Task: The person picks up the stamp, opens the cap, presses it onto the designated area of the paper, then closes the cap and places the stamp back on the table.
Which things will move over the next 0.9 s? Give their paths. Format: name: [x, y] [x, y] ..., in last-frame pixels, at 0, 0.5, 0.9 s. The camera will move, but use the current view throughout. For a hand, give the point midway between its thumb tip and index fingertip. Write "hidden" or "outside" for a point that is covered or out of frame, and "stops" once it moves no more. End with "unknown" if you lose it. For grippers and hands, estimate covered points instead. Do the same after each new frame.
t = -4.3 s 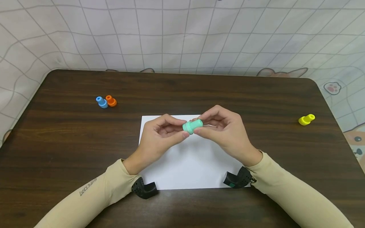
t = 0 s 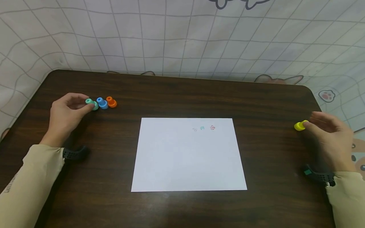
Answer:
right hand: [304, 117] [298, 119] [296, 121]

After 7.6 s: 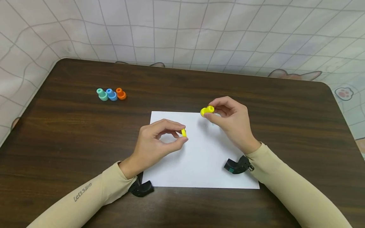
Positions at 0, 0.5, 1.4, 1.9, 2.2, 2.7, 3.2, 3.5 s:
yellow stamp: [207, 111] [204, 117] [200, 121] stops
right hand: [206, 112] [202, 117] [199, 121] stops

